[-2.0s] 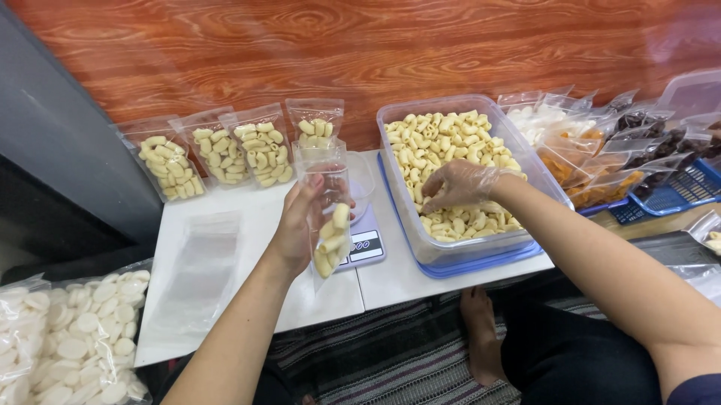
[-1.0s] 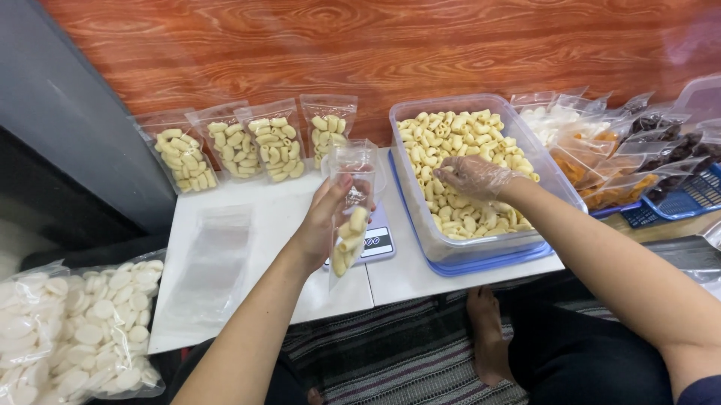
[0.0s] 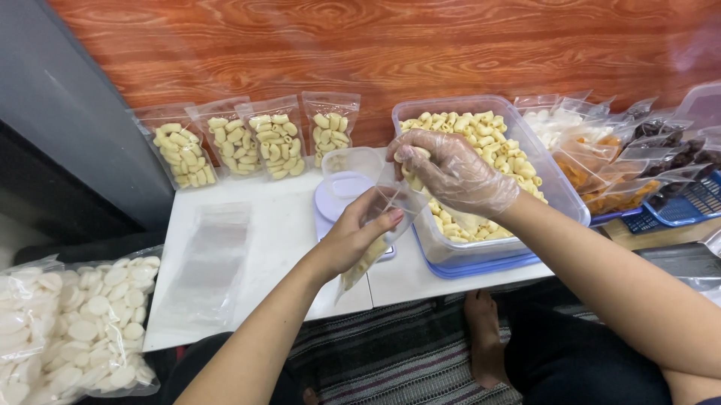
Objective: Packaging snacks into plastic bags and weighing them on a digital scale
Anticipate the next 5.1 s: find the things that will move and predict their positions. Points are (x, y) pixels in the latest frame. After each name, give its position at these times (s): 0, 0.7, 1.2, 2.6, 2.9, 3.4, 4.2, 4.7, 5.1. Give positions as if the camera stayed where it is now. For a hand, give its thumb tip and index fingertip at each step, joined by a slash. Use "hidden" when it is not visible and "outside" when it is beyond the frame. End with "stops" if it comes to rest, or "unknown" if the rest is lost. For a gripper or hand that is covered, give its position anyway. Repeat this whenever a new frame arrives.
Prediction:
clear zip bag of macaroni snacks: (375, 239) (387, 217) (353, 184) (367, 232) (363, 233) (358, 234) (359, 225) (364, 238) (360, 237)
left hand: (400, 213)/(404, 198) (415, 235)/(398, 187) (385, 196)/(340, 147) (385, 242)/(380, 227) (374, 242)/(371, 230) (380, 244)/(376, 223) (377, 216)/(375, 199) (383, 201)/(389, 201) (361, 183)/(377, 200)
right hand: (400, 144)/(390, 159) (420, 130)/(404, 117) (384, 188)/(381, 149) (400, 213)/(378, 205) (398, 215)/(378, 213) (390, 210)/(374, 201) (394, 193)/(380, 193) (399, 218)/(368, 210) (389, 218)/(373, 215)

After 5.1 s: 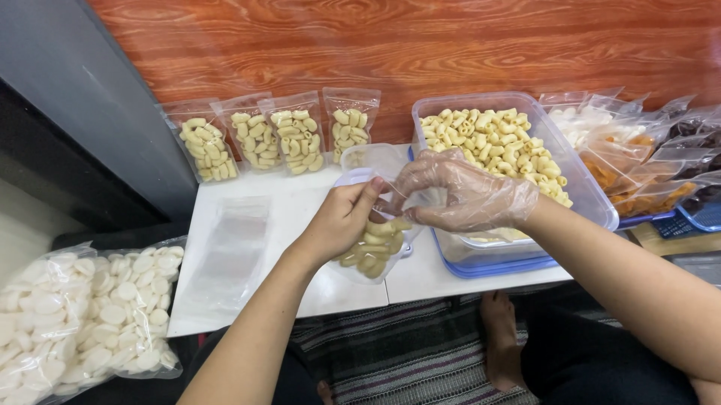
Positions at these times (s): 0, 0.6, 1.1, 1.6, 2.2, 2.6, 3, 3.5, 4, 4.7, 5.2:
clear zip bag of macaroni snacks: (379, 234) (373, 240) (373, 243) (372, 247) (362, 232) (357, 251) (372, 229) (391, 273) (377, 238) (381, 245) (384, 249)
left hand: (381, 179)/(396, 197) (383, 179)/(391, 207) (384, 185)/(377, 220) (380, 168)/(376, 219) (367, 165)/(374, 200) (375, 184)/(365, 223) (394, 177)/(384, 211) (432, 242)/(449, 230) (405, 202)/(408, 195) (407, 203)/(408, 195) (414, 211)/(412, 204)
right hand: (408, 215)/(392, 212) (407, 229)/(382, 218) (406, 244)/(386, 244) (403, 223)/(372, 226) (392, 232)/(382, 230) (396, 265)/(370, 253) (413, 248)/(387, 253) (433, 244)/(439, 252) (476, 204)/(463, 180) (458, 212)/(458, 204) (475, 215)/(459, 210)

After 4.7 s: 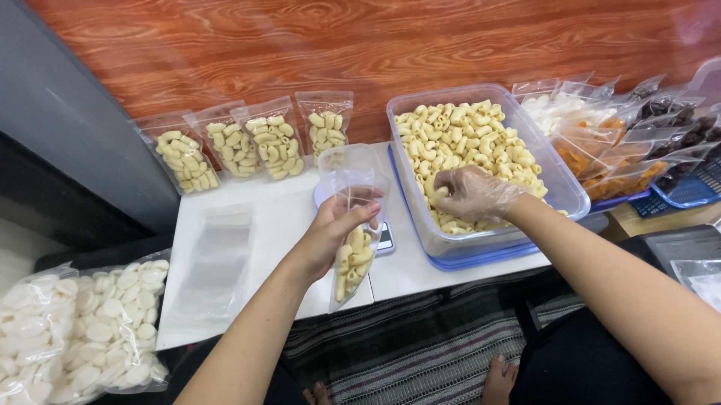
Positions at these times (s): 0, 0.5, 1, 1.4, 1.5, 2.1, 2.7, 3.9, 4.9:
clear zip bag of macaroni snacks: (355, 247) (358, 251) (359, 252) (361, 253) (358, 253) (379, 265) (367, 251) (374, 253) (363, 219)
left hand: (376, 205)/(380, 196) (383, 212)/(385, 204) (388, 212)/(386, 202) (391, 214)/(387, 202) (390, 215)/(387, 202) (407, 240)/(410, 219) (394, 226)/(404, 206) (407, 228)/(413, 205) (348, 178)/(368, 163)
right hand: (437, 208)/(437, 200) (450, 211)/(436, 206) (457, 215)/(452, 203) (456, 219)/(446, 209) (454, 213)/(445, 207) (420, 163)/(412, 154) (410, 200)/(401, 213) (404, 197)/(406, 229) (432, 212)/(426, 207)

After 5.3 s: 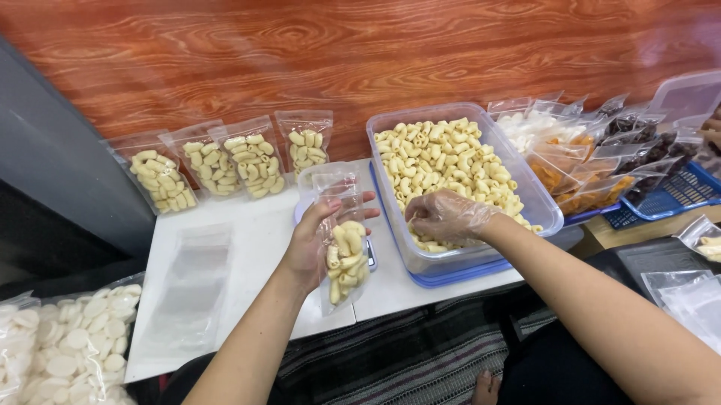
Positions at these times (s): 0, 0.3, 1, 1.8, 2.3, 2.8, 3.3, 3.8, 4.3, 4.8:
clear zip bag of macaroni snacks: (345, 247) (343, 258) (351, 260) (369, 255) (370, 250) (334, 254) (331, 253) (334, 258) (344, 265) (359, 278)
handful of macaroni snacks: hidden hidden hidden hidden hidden hidden hidden hidden (431, 203) (408, 196)
left hand: (335, 201)/(354, 186) (343, 212)/(362, 197) (388, 261)/(379, 208) (388, 274)/(384, 212) (387, 270)/(380, 208) (327, 206)/(326, 180) (320, 203)/(332, 188) (330, 211)/(341, 187) (342, 211)/(354, 193) (385, 259)/(385, 207)
right hand: (414, 227)/(406, 221) (420, 191)/(410, 186) (386, 201)/(378, 203) (419, 276)/(364, 248) (408, 248)/(379, 257) (422, 228)/(421, 215) (424, 225)/(417, 217) (430, 238)/(412, 224) (426, 214)/(420, 213) (410, 205)/(390, 202)

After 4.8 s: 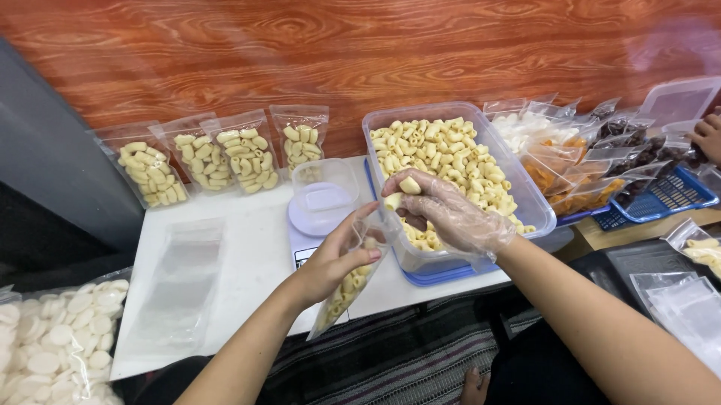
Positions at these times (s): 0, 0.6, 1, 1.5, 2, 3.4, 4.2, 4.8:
clear zip bag of macaroni snacks: (351, 276) (350, 271) (348, 249) (346, 248) (307, 240) (373, 274) (372, 268) (369, 244)
left hand: (378, 256)/(379, 204) (373, 250)/(380, 200) (370, 264)/(360, 189) (372, 261)/(362, 190) (323, 218)/(309, 174) (407, 255)/(396, 221) (411, 258)/(401, 222) (396, 255)/(375, 201)
right hand: (404, 203)/(384, 199) (400, 218)/(359, 213) (408, 255)/(357, 254) (410, 255)/(359, 260) (428, 172)/(414, 149) (426, 193)/(414, 187) (413, 206)/(378, 212) (405, 254)/(367, 235)

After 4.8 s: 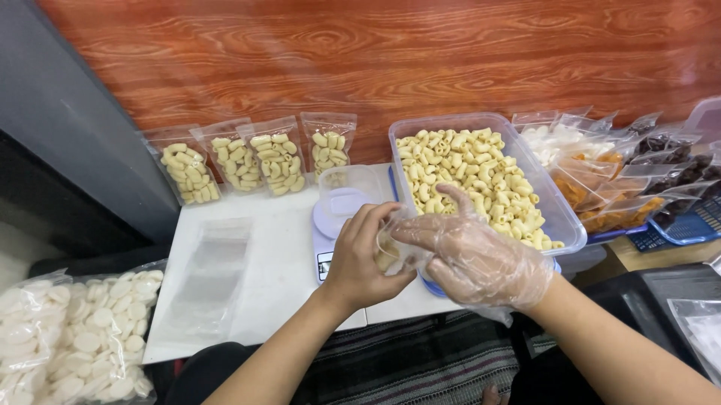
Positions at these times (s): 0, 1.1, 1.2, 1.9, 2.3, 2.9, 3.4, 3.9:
clear zip bag of macaroni snacks: (392, 250) (393, 254) (391, 251) (355, 237) (368, 249) (390, 252) (397, 261) (394, 235)
handful of macaroni snacks: hidden hidden hidden hidden hidden (442, 200) (427, 196) hidden
left hand: (418, 262)/(400, 208) (411, 272)/(408, 219) (410, 267)/(401, 214) (355, 197)/(316, 166) (362, 199)/(365, 186) (402, 206)/(398, 183) (425, 251)/(422, 191) (407, 253)/(405, 179)
right hand: (428, 262)/(390, 241) (409, 276)/(392, 273) (421, 251)/(388, 257) (437, 225)/(430, 211) (441, 246)/(432, 235) (440, 212)/(435, 207) (414, 212)/(413, 189) (432, 230)/(413, 232)

